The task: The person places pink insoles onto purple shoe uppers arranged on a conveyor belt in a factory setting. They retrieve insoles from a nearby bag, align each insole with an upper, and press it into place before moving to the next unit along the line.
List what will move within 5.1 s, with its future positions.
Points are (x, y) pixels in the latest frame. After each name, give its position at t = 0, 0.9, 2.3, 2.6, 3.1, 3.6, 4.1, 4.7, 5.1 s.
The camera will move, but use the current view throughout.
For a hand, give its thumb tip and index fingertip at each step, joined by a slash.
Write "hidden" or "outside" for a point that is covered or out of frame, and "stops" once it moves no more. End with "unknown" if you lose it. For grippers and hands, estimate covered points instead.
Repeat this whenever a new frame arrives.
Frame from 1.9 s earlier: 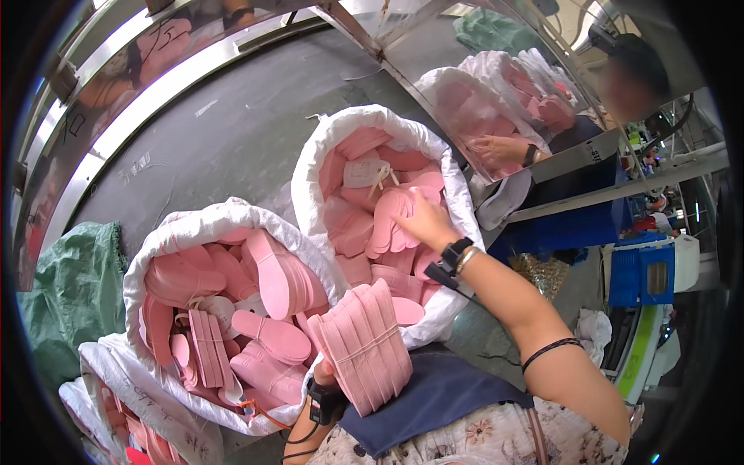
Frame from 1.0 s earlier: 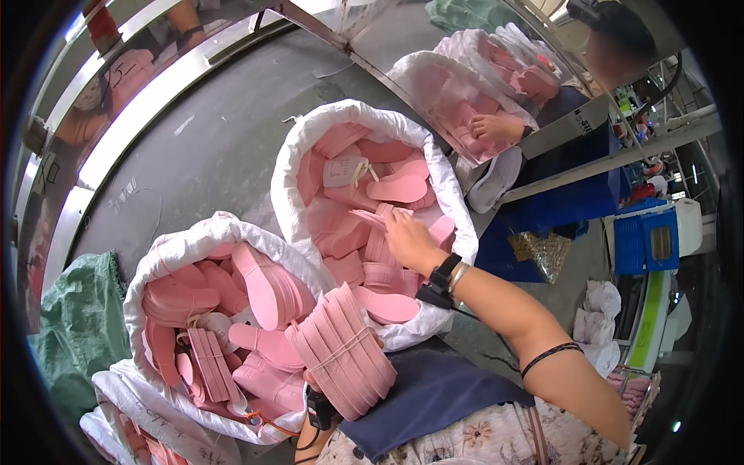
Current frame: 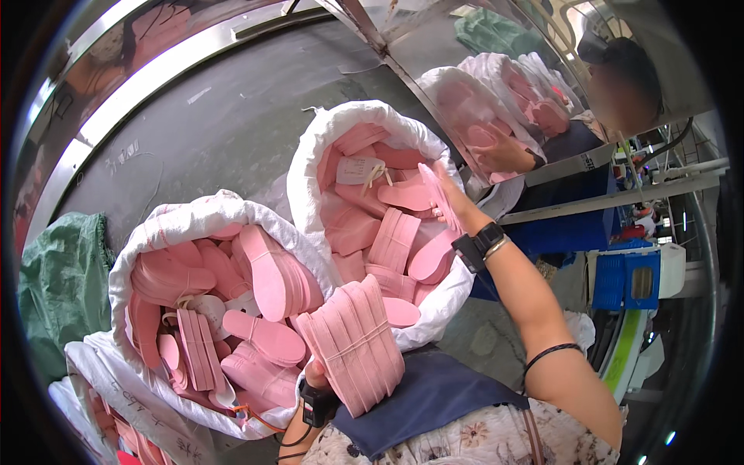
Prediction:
stack of pink insoles: (337, 353) (344, 350) (511, 449) outside outside outside outside outside outside
tied bundle of pink insoles: (367, 337) (374, 337) (504, 452) outside outside outside outside outside outside
tied bundle of pink insoles: (405, 193) (404, 199) outside outside outside outside outside outside outside
left hand: (314, 361)/(350, 327) (323, 365)/(349, 328) (522, 446)/(515, 450) outside outside outside outside outside outside
right hand: (437, 175)/(428, 187) (415, 203)/(425, 176) outside outside outside outside outside outside outside

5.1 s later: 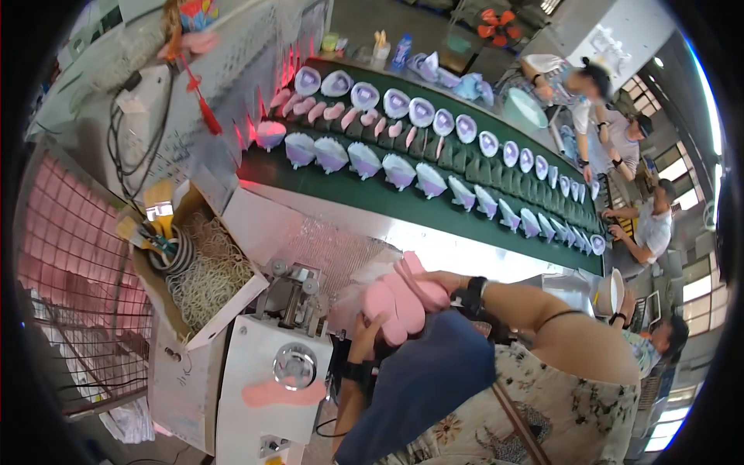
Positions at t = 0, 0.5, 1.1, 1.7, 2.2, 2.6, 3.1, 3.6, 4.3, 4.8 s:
stack of pink insoles: (384, 312) (386, 258) (416, 310) (418, 307) (427, 306) (412, 295) (418, 280) (418, 293) (415, 303) (403, 341)
tied bundle of pink insoles: (406, 302) (410, 246) (360, 271) stops
tied bundle of pink insoles: (423, 281) (426, 229) (414, 239) stops
left hand: (382, 314)/(374, 304) (388, 264)/(363, 253) (416, 295)/(416, 291) (415, 312)/(400, 308) (419, 313)/(417, 311) (259, 300)/(255, 300) (174, 303)/(170, 301) (151, 297)/(142, 281) (177, 312)/(170, 300) (416, 333)/(402, 322)
right hand: (416, 274)/(408, 285) (422, 229)/(415, 235) (441, 310)/(423, 289) (424, 293)/(404, 305) (426, 296)/(410, 311) (426, 280)/(403, 290) (430, 268)/(408, 277) (428, 280)/(408, 290) (425, 292)/(405, 300) (421, 331)/(417, 335)

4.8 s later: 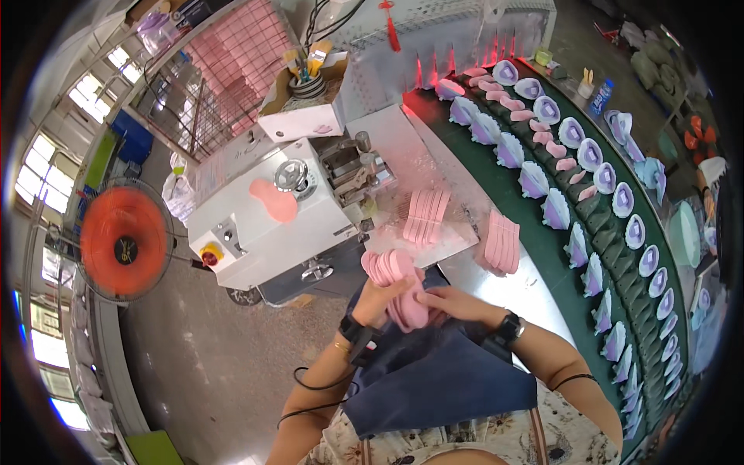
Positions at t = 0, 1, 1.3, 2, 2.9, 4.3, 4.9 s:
stack of pink insoles: (398, 287) (395, 299) (384, 311) (367, 311) (389, 297) (360, 314) (381, 300)
pink insole: hidden (405, 293) (402, 216) hidden (594, 194) stops
pink insole: hidden hidden hidden hidden hidden (514, 156) (611, 227)
left hand: (410, 282)/(413, 268) (397, 293)/(400, 282) (385, 308)/(396, 296) (364, 311)/(380, 311) (384, 289)/(395, 286) (362, 307)/(369, 305) (373, 290)/(385, 289)
right hand: (419, 295)/(418, 308) (411, 295)/(410, 270) (404, 214)/(407, 195) (384, 161)/(387, 161) (480, 225)/(479, 222) (499, 171)/(503, 169) (594, 233)/(595, 232)

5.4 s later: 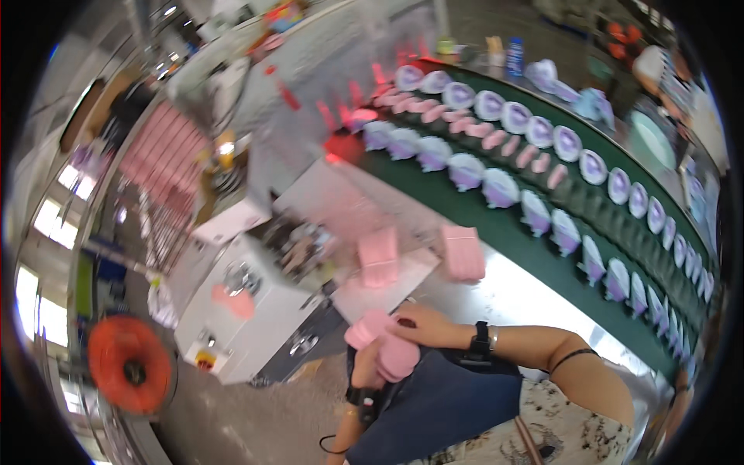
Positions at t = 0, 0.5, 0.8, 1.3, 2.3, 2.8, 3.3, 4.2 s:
stack of pink insoles: (382, 346) (366, 375) (357, 374) (361, 370) (367, 366) (365, 384) (357, 380) (385, 348)
pink insole: (391, 341) (326, 248) (418, 214) (535, 170) (552, 177) stops
pink insole: hidden hidden hidden hidden (370, 302) (326, 228) (373, 185) (565, 177)
left hand: (373, 341)/(378, 333) (363, 372)/(372, 358) (352, 374)/(363, 365) (344, 369)/(357, 364) (363, 357)/(374, 348) (360, 382)/(371, 368) (353, 376)/(364, 360) (380, 343)/(383, 334)
right hand: (395, 323)/(401, 315) (337, 237)/(342, 233) (336, 238)/(338, 236) (522, 185)/(530, 181) (380, 305)/(376, 298) (344, 225)/(346, 211) (384, 195)/(387, 194) (404, 308)/(406, 305)

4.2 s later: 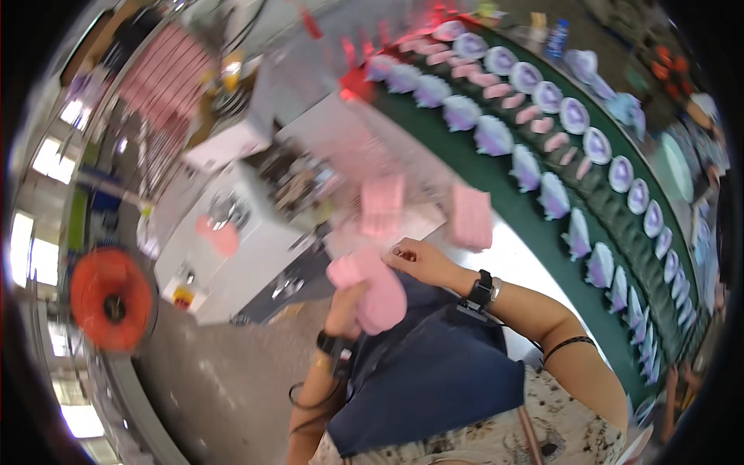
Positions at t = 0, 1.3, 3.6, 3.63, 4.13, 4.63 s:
stack of pink insoles: (369, 289) (360, 316) (346, 328) (347, 328) (363, 318) (348, 332)
pink insole: (379, 286) (357, 272) (545, 149) (560, 156) (589, 163) (589, 163)
left hand: (364, 284)/(368, 275) (378, 315)/(374, 305) (335, 320)/(351, 311) (337, 319)/(352, 310) (357, 310)/(367, 302) (345, 326)/(354, 310)
right hand: (395, 250)/(397, 249) (361, 260)/(368, 261) (519, 158)/(530, 153) (545, 164)/(556, 160) (464, 190)/(463, 192) (366, 241)/(363, 234)

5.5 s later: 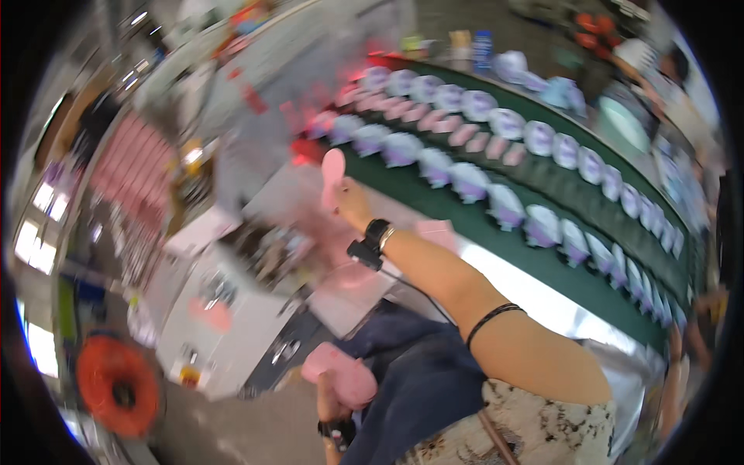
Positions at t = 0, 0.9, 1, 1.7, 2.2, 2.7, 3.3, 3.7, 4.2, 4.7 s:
stack of pink insoles: (339, 374) (354, 354) (348, 362) (358, 387) (363, 380) (366, 376) (357, 358) (370, 383) (353, 396) (365, 384)
pink insole: (332, 178) (523, 162) stops
pink insole: hidden (364, 344) (355, 322) (307, 248) (473, 170) (537, 170) (535, 162) stops
pink insole: hidden hidden hidden hidden hidden hidden (364, 352) (324, 261) (309, 248) (523, 173)
left hand: (328, 374)/(340, 361) (348, 351)/(350, 344) (346, 352)/(349, 344) (355, 382)/(363, 368) (353, 375)/(367, 365) (361, 371)/(368, 367) (358, 346)/(357, 338) (366, 379)/(373, 362) (346, 394)/(351, 379) (354, 378)/(364, 369)
right hand: (337, 185)/(335, 186) (363, 331)/(373, 330) (358, 317)/(367, 317) (308, 233)/(315, 230) (465, 178)/(472, 176) (530, 180)/(536, 178) (372, 350)/(372, 338) (322, 258)/(322, 240) (306, 244)/(310, 238) (516, 181)/(522, 178)

